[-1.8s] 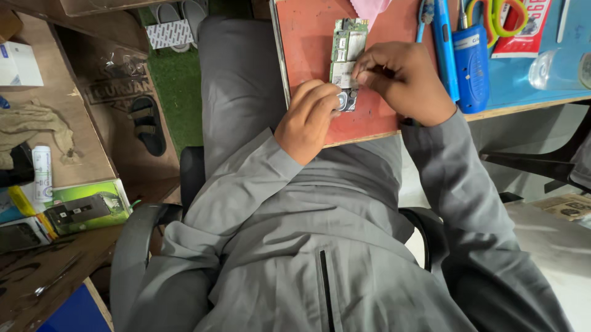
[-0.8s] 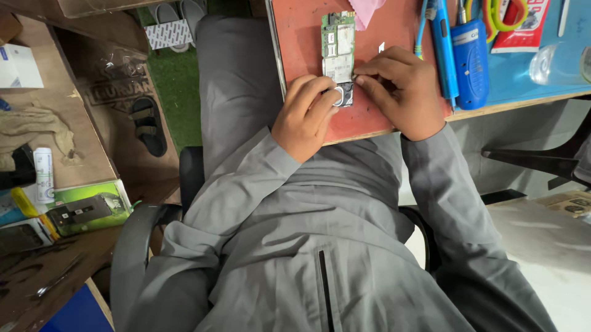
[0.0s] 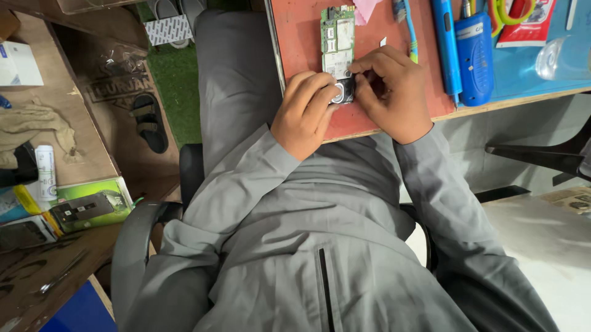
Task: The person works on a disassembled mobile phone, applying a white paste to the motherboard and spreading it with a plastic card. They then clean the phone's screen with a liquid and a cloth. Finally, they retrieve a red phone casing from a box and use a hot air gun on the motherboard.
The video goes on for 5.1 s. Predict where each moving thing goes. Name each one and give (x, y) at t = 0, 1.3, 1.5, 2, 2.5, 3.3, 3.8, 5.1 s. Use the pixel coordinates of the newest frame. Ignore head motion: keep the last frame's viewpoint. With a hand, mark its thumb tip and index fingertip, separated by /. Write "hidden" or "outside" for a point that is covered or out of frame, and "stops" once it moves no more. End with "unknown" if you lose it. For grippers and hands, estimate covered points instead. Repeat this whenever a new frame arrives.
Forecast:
left hand: (335, 108)/(337, 90) (334, 104)/(334, 85) (335, 103)/(334, 86) (333, 104)/(336, 89) (332, 102)/(341, 79) (335, 107)/(342, 81) (322, 114)/(332, 97) (324, 93)/(325, 77)
right hand: (361, 78)/(356, 70) (357, 82)/(356, 73) (358, 83)/(354, 74) (355, 95)/(349, 78) (365, 109)/(349, 79) (377, 98)/(362, 83) (348, 125)/(348, 107) (401, 83)/(413, 85)

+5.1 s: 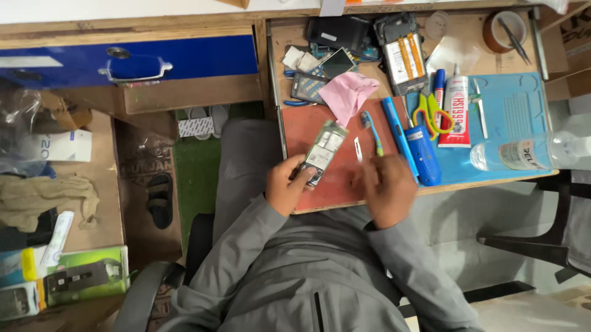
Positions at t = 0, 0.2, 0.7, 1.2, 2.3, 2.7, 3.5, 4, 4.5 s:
phone motherboard with screen: (322, 152) (322, 166) (321, 161) (321, 161) (317, 160) (312, 161) (320, 159) (321, 159) (328, 149)
blue and green toothbrush: (377, 146) (378, 152) (351, 171) (339, 185) (347, 191) (367, 192) (350, 185) (385, 144) (363, 137)
left hand: (312, 172)/(312, 161) (312, 169)/(308, 156) (312, 177)/(307, 154) (309, 178)/(307, 156) (302, 172)/(304, 152) (300, 159)/(295, 147) (314, 173)/(308, 148) (307, 166)/(312, 143) (321, 136)/(336, 126)
right hand: (366, 166)/(374, 166) (379, 163)/(387, 163) (355, 189)/(354, 174) (344, 195)/(345, 179) (350, 203)/(350, 188) (372, 206)/(374, 186) (351, 203)/(352, 173) (385, 173)/(389, 144) (352, 168)/(343, 156)

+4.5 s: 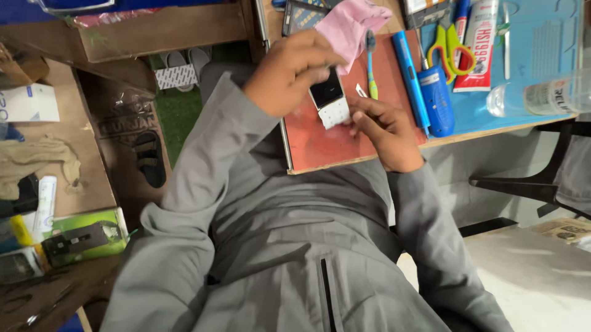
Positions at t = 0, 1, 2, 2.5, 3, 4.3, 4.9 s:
phone motherboard with screen: (328, 95) (333, 108) (318, 127) (313, 131) (316, 132) (314, 136) (310, 138)
small scalpel blade: (362, 92) (362, 92) (362, 92) (362, 92) (362, 92) hidden (336, 127)
left hand: (320, 78)/(339, 64) (313, 145)/(318, 131) (303, 163)/(303, 159) (305, 155)/(300, 159) (306, 157)/(303, 154) (299, 157)/(298, 157) (294, 155)/(293, 156)
right hand: (355, 117)/(346, 102) (341, 146)/(336, 136) (326, 159)/(322, 152) (323, 159)/(324, 144) (321, 160)/(324, 142) (376, 78)/(376, 72) (344, 131)/(340, 122)

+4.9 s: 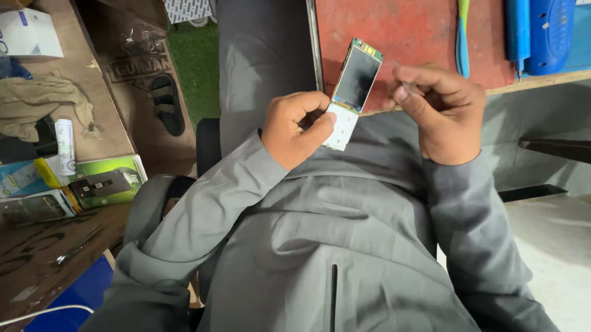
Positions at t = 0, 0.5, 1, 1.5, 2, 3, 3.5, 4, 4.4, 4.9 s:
phone motherboard with screen: (353, 94) (349, 97) (348, 96) (349, 96) (348, 95) (351, 95) (336, 72) (331, 62) (342, 60) (339, 56)
small scalpel blade: (406, 86) (374, 87) (368, 87) (369, 93) (362, 96) (386, 79) (397, 53) stops
clear plastic spray bottle: outside outside outside outside outside outside outside outside (426, 165) (426, 156)
left hand: (330, 116)/(328, 117) (329, 114)/(326, 118) (327, 112)/(324, 114) (330, 111)/(327, 113) (331, 113)/(329, 113) (328, 110)/(329, 114) (325, 99)/(332, 98) (321, 98)/(326, 99) (330, 94)/(330, 89) (328, 93)/(329, 91)
right hand: (403, 88)/(399, 74) (379, 91)/(382, 86) (375, 93)/(373, 88) (376, 95)/(374, 89) (367, 96)/(365, 89) (392, 85)/(386, 75) unknown

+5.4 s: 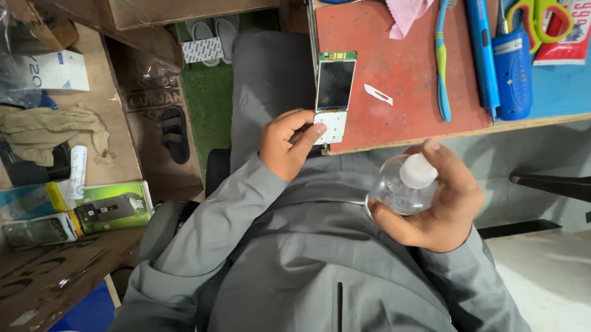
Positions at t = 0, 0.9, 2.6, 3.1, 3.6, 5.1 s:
phone motherboard with screen: (334, 97) (332, 96) (322, 84) (324, 84) (320, 85) (323, 97)
clear plastic spray bottle: (406, 184) (398, 190) (563, 128) hidden hidden outside
pink cleaning cloth: (407, 14) (407, 14) (407, 14) (407, 14) (407, 14) (329, 76)
left hand: (323, 126)/(324, 123) (321, 125)/(324, 123) (315, 117)/(319, 112) stops
right hand: (378, 196)/(435, 146) (374, 199)/(423, 156) (515, 134)/outside unknown

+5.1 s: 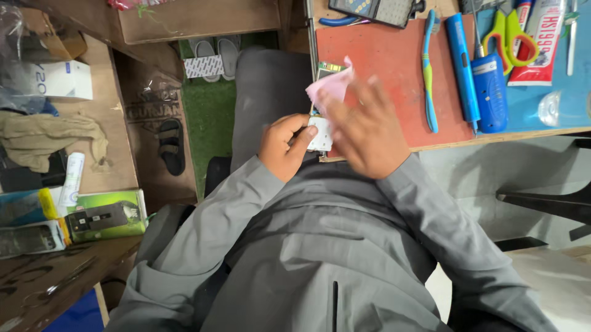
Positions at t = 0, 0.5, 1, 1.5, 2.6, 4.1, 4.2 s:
phone motherboard with screen: (324, 109) (330, 103) (332, 109) (334, 104) (330, 105) (336, 110) (337, 109)
pink cleaning cloth: (332, 88) (335, 104) (341, 92) (334, 101) (330, 105) (337, 104) (338, 104)
right hand: (337, 134)/(329, 97) (334, 145)/(325, 110) (341, 130)/(342, 89) (338, 140)/(329, 104) (334, 141)/(324, 112) (335, 144)/(328, 116) (335, 146)/(331, 119)

